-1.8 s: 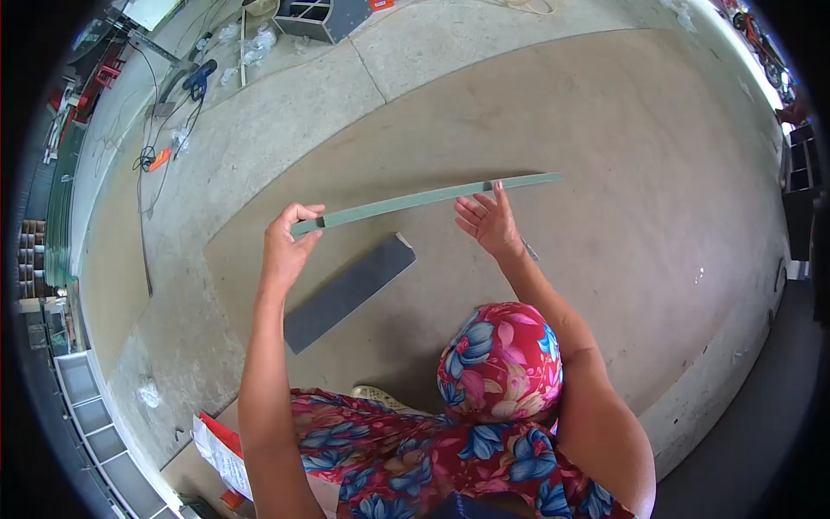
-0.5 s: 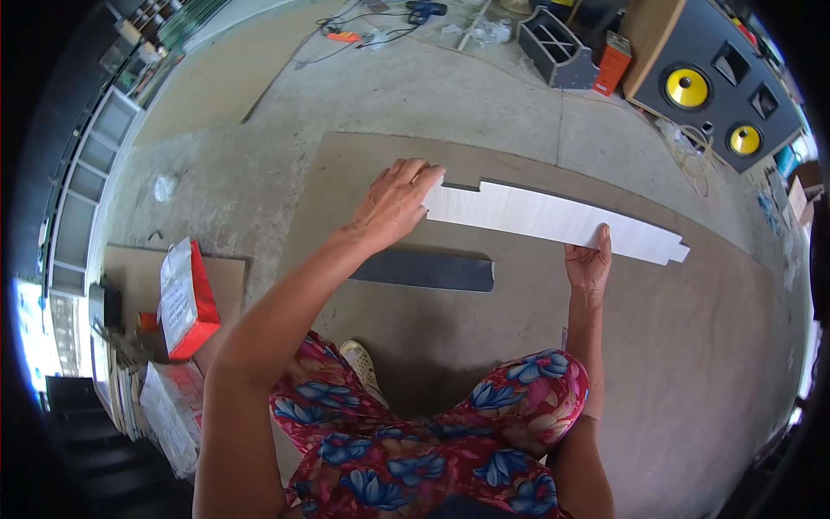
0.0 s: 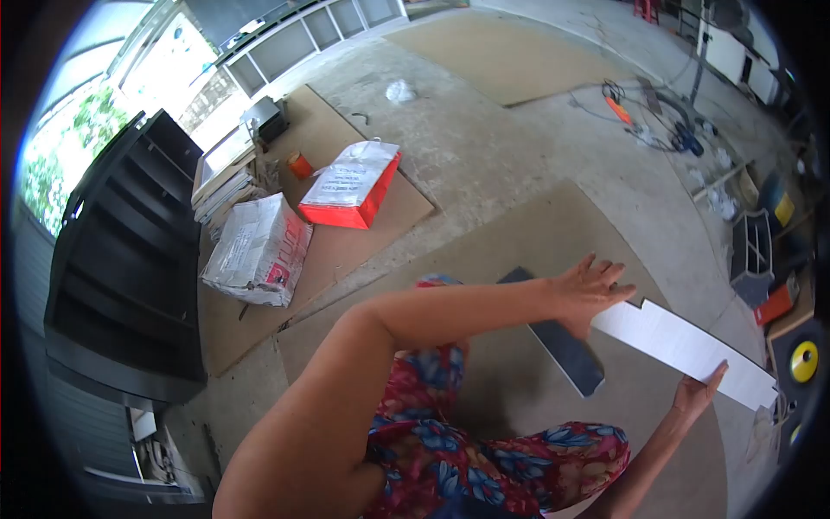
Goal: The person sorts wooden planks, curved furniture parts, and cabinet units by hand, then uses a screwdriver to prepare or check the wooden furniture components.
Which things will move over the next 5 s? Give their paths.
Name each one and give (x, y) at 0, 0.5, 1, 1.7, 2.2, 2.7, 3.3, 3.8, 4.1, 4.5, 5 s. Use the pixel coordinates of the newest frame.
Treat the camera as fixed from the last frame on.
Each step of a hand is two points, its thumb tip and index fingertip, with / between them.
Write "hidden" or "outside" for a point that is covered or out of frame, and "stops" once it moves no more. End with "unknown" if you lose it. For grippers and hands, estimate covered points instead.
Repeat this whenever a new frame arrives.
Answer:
pale notched plank: (681, 344) (581, 230) (479, 128) (698, 191) (733, 411) outside outside outside outside outside outside
left hand: (586, 320)/(628, 289) (476, 259)/(472, 218) (400, 235)/(387, 202) (568, 275)/(581, 256) (658, 457)/(666, 472) (578, 481)/(597, 484) (587, 402)/(599, 406) (604, 365)/(615, 363) (606, 354)/(616, 348) stops
right hand: (724, 368)/(721, 354) (668, 221)/(662, 213) (554, 148)/(553, 133) (573, 245)/(597, 215) (673, 453)/(676, 449) outside outside/(299, 516) (303, 517)/(284, 509) (299, 509)/(278, 503) (298, 489)/(273, 485) (293, 486)/(280, 478)

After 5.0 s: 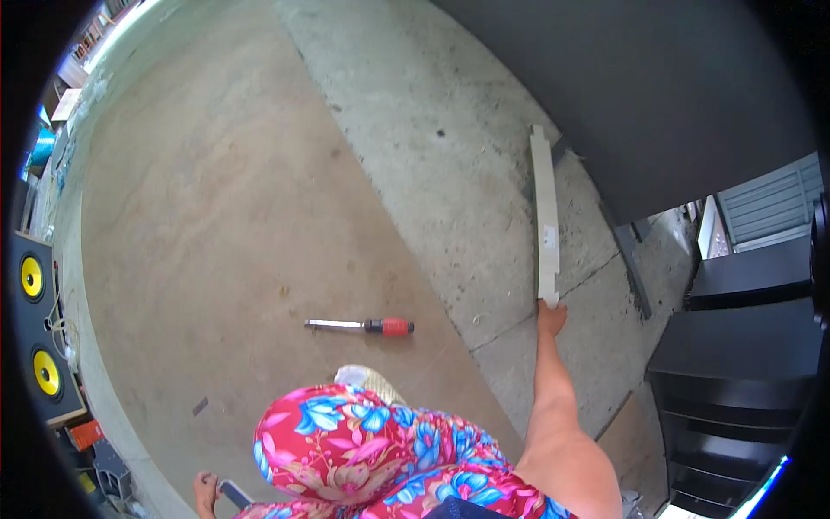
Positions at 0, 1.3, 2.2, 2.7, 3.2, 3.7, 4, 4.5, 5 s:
pale notched plank: (546, 214) (516, 191) (108, 370) (159, 436) (171, 457) (109, 429) hidden hidden hidden
left hand: (214, 477)/(210, 474) (216, 478)/(209, 471) (251, 492)/(232, 483) (263, 500)/(251, 490) (301, 515)/(304, 505) outside/(169, 515) unknown
right hand: (541, 301)/(558, 304) (506, 242)/(497, 239) (141, 390)/(142, 385) (195, 482)/(206, 484) outside unknown

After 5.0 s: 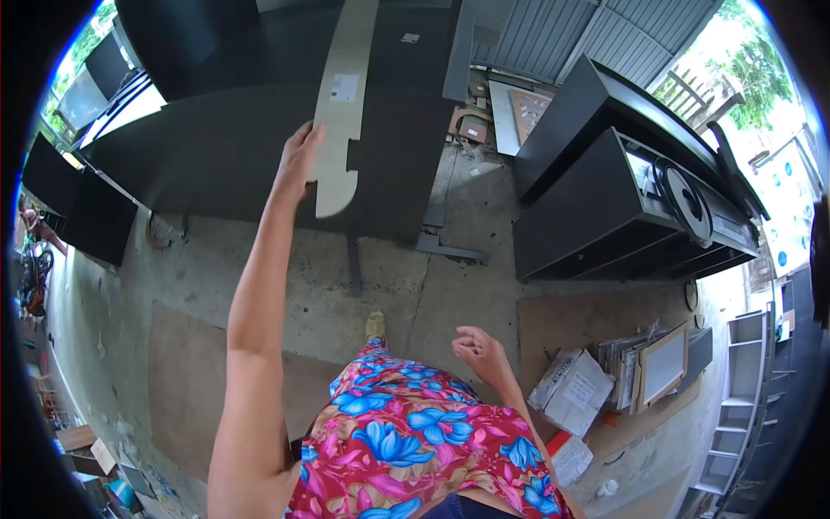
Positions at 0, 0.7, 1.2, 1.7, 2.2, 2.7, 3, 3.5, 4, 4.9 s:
pale notched plank: (344, 88) (360, 41) (370, 35) (366, 41) (403, 47) stops
left hand: (323, 125)/(332, 124) (345, 53)/(340, 62) (368, 61)/(341, 62) (360, 58)/(338, 53) (334, 173)/(330, 174) (403, 332)/(396, 337) (378, 350)/(368, 354) (411, 331)/(397, 322) (387, 331)/(378, 320) (421, 327)/(411, 325)
right hand: (461, 350)/(462, 333) (452, 310)/(456, 306) (444, 312)/(453, 310) (436, 356)/(441, 357) (459, 402)/(463, 401) (517, 437)/(516, 437) (506, 446)/(503, 445) (499, 455)/(495, 455) (515, 425)/(510, 426) (563, 320)/(562, 324)

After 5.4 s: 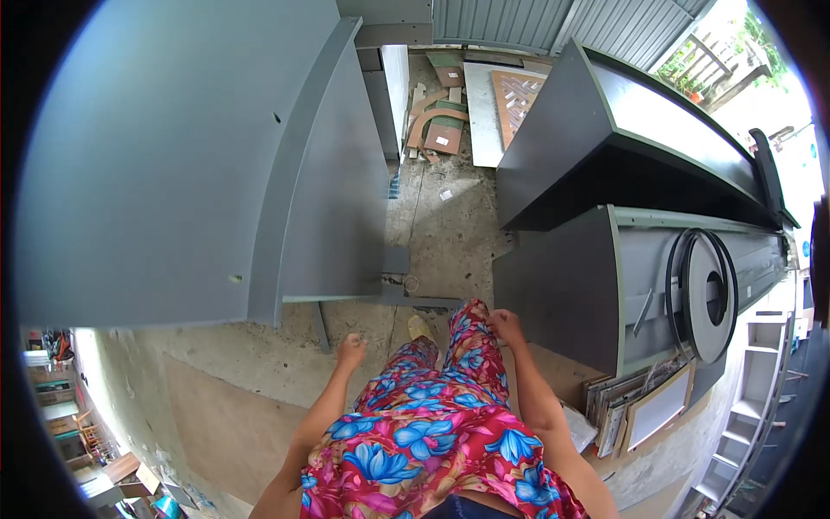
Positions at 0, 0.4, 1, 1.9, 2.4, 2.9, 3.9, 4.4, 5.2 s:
brown panel with green grooves: (445, 131) (445, 131) (445, 131) (445, 131) (445, 131) (440, 129) (452, 167) (445, 166) (429, 157)
curved wooden piece: (425, 115) (425, 115) (425, 115) (425, 115) (425, 115) (425, 115) (425, 115) (425, 115) (442, 151)
left hand: (365, 341)/(358, 337) (400, 290)/(392, 285) (456, 197)/(451, 195) (440, 180)/(436, 181) (440, 150)/(434, 149) (437, 146)/(430, 146) (434, 154)/(426, 154) (435, 169)/(425, 172) (418, 168)/(411, 169)
right hand: (492, 313)/(490, 314) (484, 250)/(483, 253) (486, 190)/(484, 195) (465, 180)/(463, 184) (453, 154)/(455, 158) (445, 141)/(445, 143) (466, 190)/(463, 194) (454, 202)/(450, 205) (450, 153)/(446, 161)

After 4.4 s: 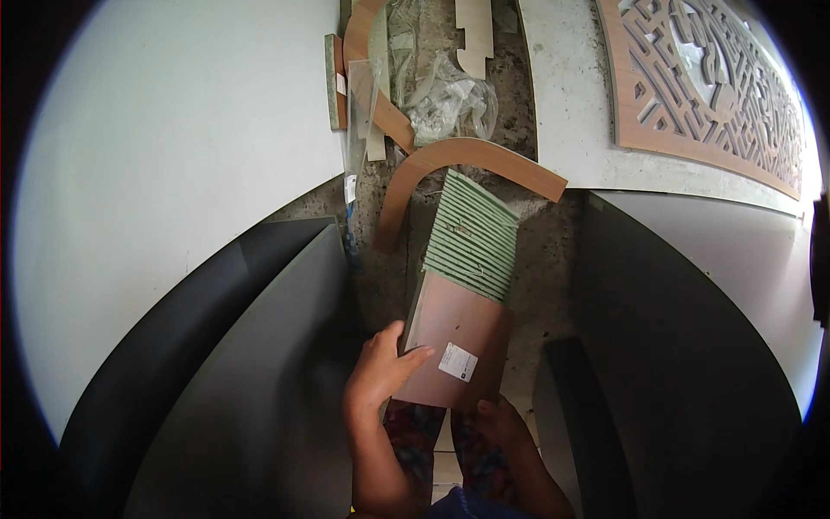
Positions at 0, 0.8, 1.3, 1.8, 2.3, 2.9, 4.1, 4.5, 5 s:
brown panel with green grooves: (463, 288) (403, 277) (400, 282) (399, 285) (388, 273) (347, 205) (362, 284) (369, 291) (367, 302)
curved wooden piece: (438, 154) (451, 150) (480, 88) (628, 152) (412, 261) (344, 267) (326, 274) (327, 283) (329, 296)
curved wooden piece: (359, 52) (359, 52) (359, 52) (359, 52) (359, 52) (359, 52) (359, 98) (396, 139) (317, 286)
left hand: (430, 350)/(403, 328) (378, 353)/(359, 334) (371, 355)/(356, 333) (373, 351)/(357, 337) (374, 343)/(353, 324) (370, 343)/(335, 330) (358, 341)/(341, 334) (362, 345)/(347, 339) (365, 348)/(355, 346)
right hand: (481, 404)/(471, 389) (478, 148)/(468, 160) (570, 99)/(542, 81) (758, 194)/(736, 135) (446, 210)/(417, 224) (384, 226)/(369, 231) (433, 178)/(447, 151) (530, 226)/(543, 185) (439, 383)/(470, 344)

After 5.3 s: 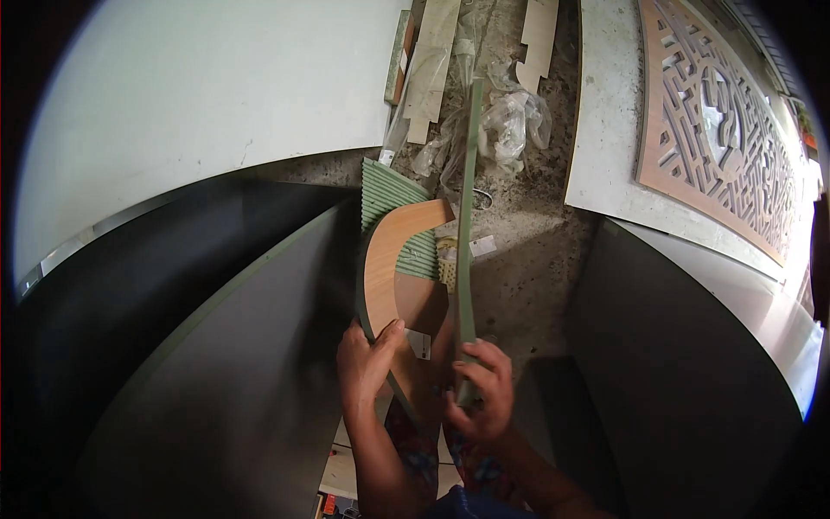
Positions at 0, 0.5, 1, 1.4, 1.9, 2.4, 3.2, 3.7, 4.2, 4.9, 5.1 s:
brown panel with green grooves: (416, 275) (412, 268) (384, 199) (384, 198) (386, 199) (389, 194) (382, 194) (380, 194) (383, 190) (393, 193) (391, 200)
curved wooden piece: (464, 253) (437, 267) (406, 265) (390, 295) (384, 294) (371, 304) (351, 287) (350, 277) (352, 277) (382, 302) (389, 315)
pale notched plank: (432, 54) (432, 54) (432, 54) (432, 54) (432, 54) (432, 54) (432, 54) (428, 62) (427, 60) (504, 48) (581, 88)
left hand: (399, 325)/(381, 321) (392, 324)/(380, 320) (386, 332)/(365, 316) (371, 327)/(345, 314) (376, 329)/(352, 314) (373, 330)/(350, 308) (356, 332)/(327, 297) (356, 329)/(329, 295) (355, 327)/(328, 295) (383, 329)/(359, 305) (375, 327)/(356, 313)
right hand: (451, 395)/(461, 363) (388, 388)/(393, 340) (328, 379)/(352, 320) (248, 363)/(270, 306) (258, 374)/(269, 300) (479, 195)/(479, 197) (428, 135)/(429, 137) (413, 136)/(421, 146) (413, 132)/(416, 143) (512, 109)/(520, 111) (640, 171)/(647, 154)

